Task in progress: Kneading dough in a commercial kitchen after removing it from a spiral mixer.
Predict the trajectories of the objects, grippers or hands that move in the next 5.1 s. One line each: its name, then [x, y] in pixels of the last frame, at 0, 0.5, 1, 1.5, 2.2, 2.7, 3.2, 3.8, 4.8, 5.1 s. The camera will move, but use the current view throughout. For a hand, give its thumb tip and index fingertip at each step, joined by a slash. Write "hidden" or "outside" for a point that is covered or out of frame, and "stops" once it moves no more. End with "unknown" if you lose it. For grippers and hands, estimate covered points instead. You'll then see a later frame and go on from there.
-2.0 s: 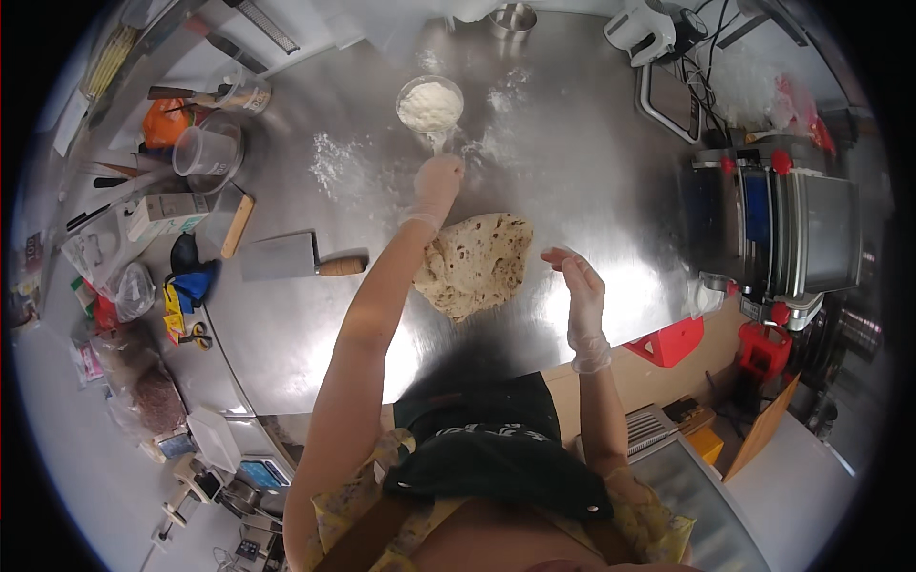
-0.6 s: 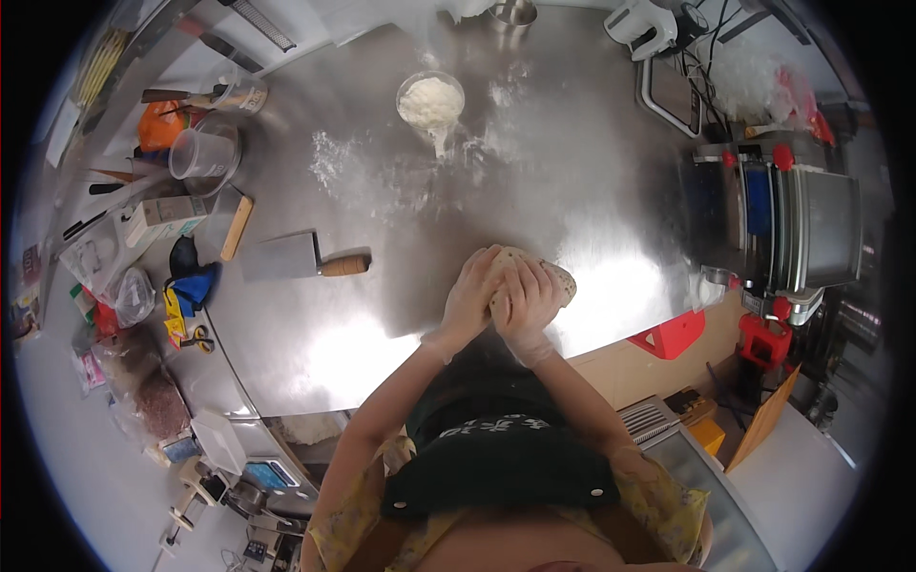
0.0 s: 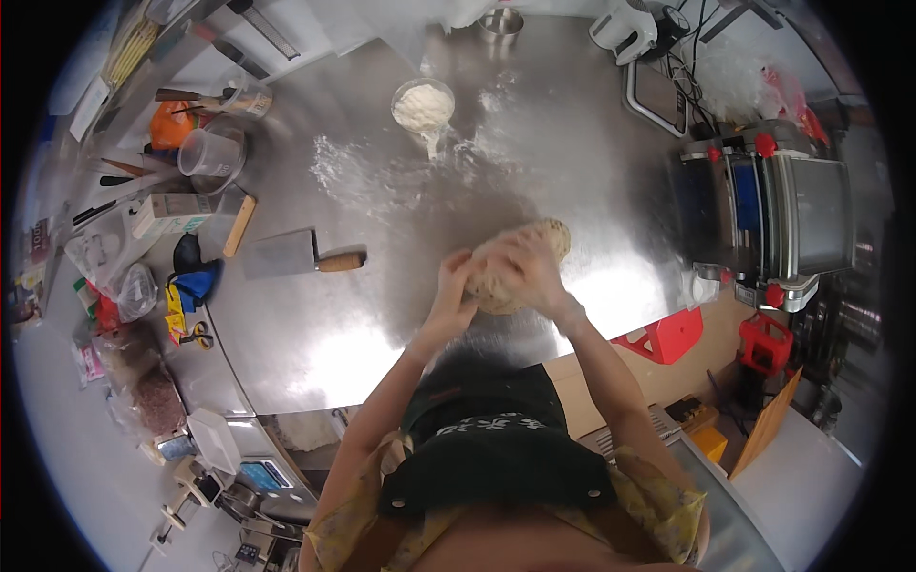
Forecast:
speckled dough: [515, 265] [490, 296] [474, 270] [504, 238] [484, 287] [486, 240] [494, 304] [465, 223] [470, 262] [469, 261]
left hand: [482, 296]/[486, 260] [472, 317]/[451, 278] [448, 297]/[423, 256] [491, 283]/[440, 250] [472, 315]/[459, 269] [489, 241]/[455, 221] [499, 300]/[490, 277] [441, 195]/[430, 198] [474, 273]/[463, 250] [468, 271]/[463, 247]
right hand: [503, 250]/[501, 247] [497, 287]/[502, 271] [447, 257]/[447, 242] [510, 155]/[514, 159] [457, 279]/[456, 257] [472, 143]/[464, 151] [497, 285]/[506, 276] [442, 187]/[451, 169] [475, 268]/[481, 242] [480, 263]/[482, 239]

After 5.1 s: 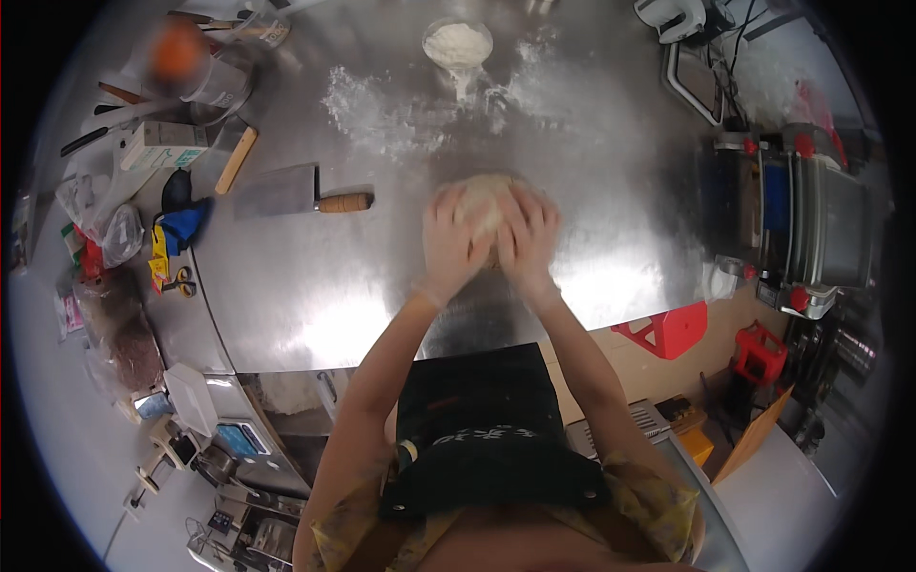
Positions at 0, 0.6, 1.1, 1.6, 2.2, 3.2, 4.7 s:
speckled dough: [490, 214] [489, 268] [496, 302] [508, 273] [488, 243] stops
left hand: [487, 227]/[484, 199] [490, 307]/[487, 285] [463, 314]/[452, 280] [451, 308]/[436, 250] [448, 244]/[430, 218] [266, 323]/[264, 315] [54, 264]/[53, 264]
right hand: [502, 219]/[506, 191] [497, 303]/[500, 277] [551, 278]/[540, 252] [580, 260]/[554, 222] [540, 202]/[520, 183] [471, 228]/[463, 192] [279, 273]/[285, 261]

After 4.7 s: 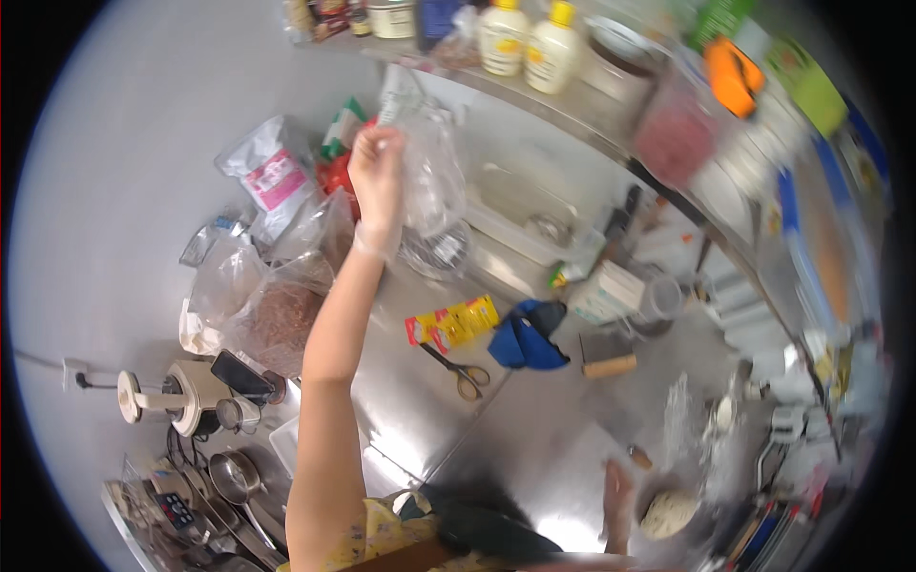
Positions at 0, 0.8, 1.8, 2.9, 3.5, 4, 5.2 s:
speckled dough: [667, 513] [667, 513] [667, 513] [667, 513] [654, 499] [654, 509] [601, 521]
clear plastic bag: [426, 169] [641, 489] [637, 509] [597, 499] [586, 485] [581, 480] [590, 480]
left hand: [405, 142]/[402, 138] [628, 443]/[628, 433] [610, 468]/[612, 462] [567, 466]/[593, 453] [553, 469]/[573, 445] [542, 464]/[566, 440] [550, 490]/[570, 466]
right hand: [611, 472]/[610, 464] [692, 499]/[689, 491] [674, 513]/[677, 509] [627, 513]/[634, 504] [687, 493]/[677, 489] [671, 504]/[662, 491] [614, 512]/[599, 498]

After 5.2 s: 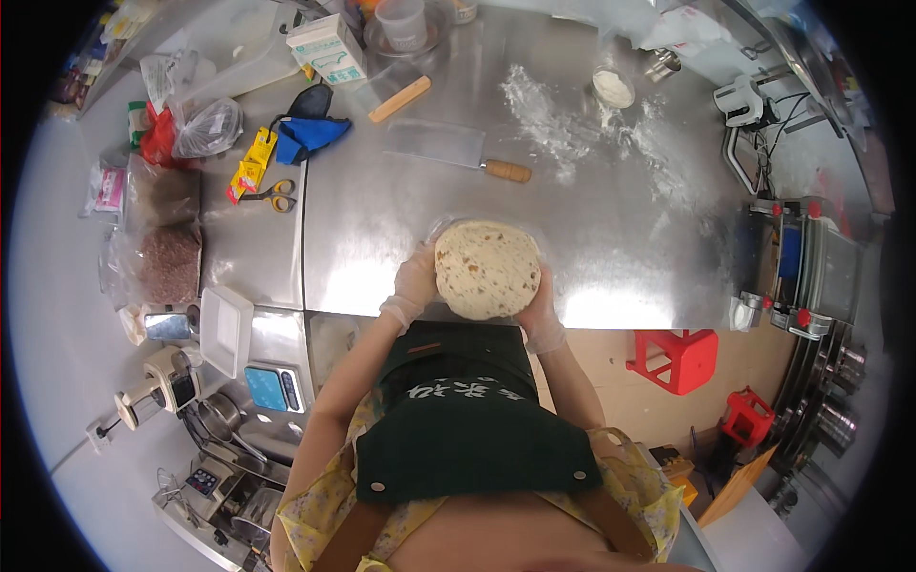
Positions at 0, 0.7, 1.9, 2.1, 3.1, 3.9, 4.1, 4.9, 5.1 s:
clear plastic bag: [479, 233] [496, 256] [499, 270] [487, 263] stops
left hand: [439, 265]/[439, 227] [445, 264]/[453, 227] [502, 260]/[496, 207] [511, 268]/[504, 216] [500, 229]/[511, 213] [500, 235]/[506, 235] [480, 220]/[487, 222] [499, 247]/[503, 244] [508, 247]/[509, 239]
right hand: [538, 261]/[509, 251] [557, 265]/[570, 247] [530, 290]/[553, 222] [522, 302]/[546, 222] [515, 225]/[501, 240] [508, 266]/[506, 256] [505, 267]/[505, 262] [559, 230]/[543, 235] [534, 235]/[526, 235]

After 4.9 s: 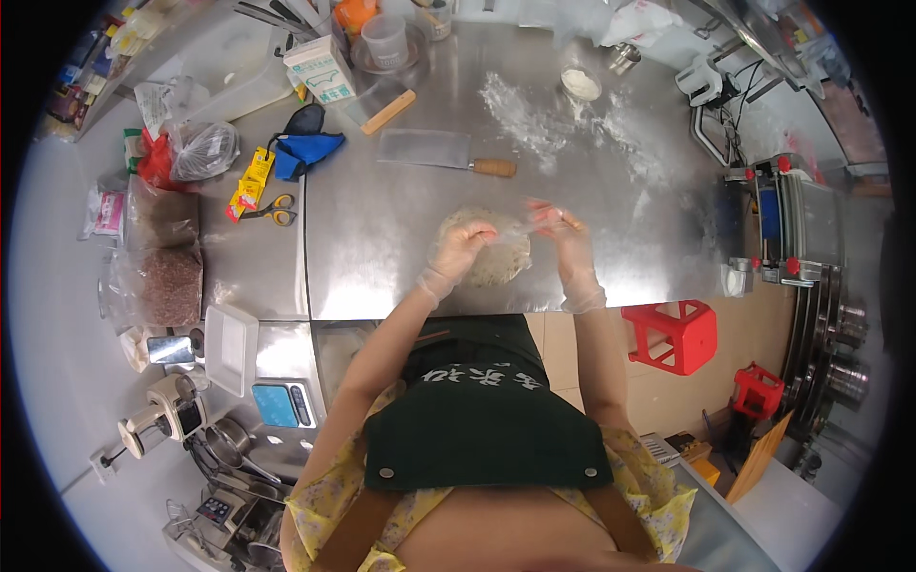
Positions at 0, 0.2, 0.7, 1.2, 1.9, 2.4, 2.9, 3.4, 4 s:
speckled dough: [485, 250] [485, 250] [485, 250] [485, 250] [485, 250] [470, 255] [559, 301] [646, 371] [585, 354]
clear plastic bag: [488, 246] [488, 246] [483, 252] [485, 246] [491, 250] [474, 253] [582, 279] [663, 363] [602, 343]
stainless steel fridge door: hidden hidden hidden hidden hidden hidden [421, 305] [449, 292] [437, 335]
left hand: [494, 237]/[497, 234] [501, 237]/[502, 229] [492, 229]/[497, 230] [490, 241]/[493, 224] [480, 231]/[484, 214] [428, 297]/[424, 286] [485, 308]/[488, 308] [516, 277]/[530, 258] [464, 384]/[474, 382]
right hand: [547, 210]/[533, 217] [525, 218]/[517, 219] [499, 230]/[495, 228] [496, 247]/[495, 246] [519, 256]/[523, 249] [490, 251]/[485, 240] [614, 299]/[618, 291] [668, 377]/[675, 369] [605, 367]/[611, 363]

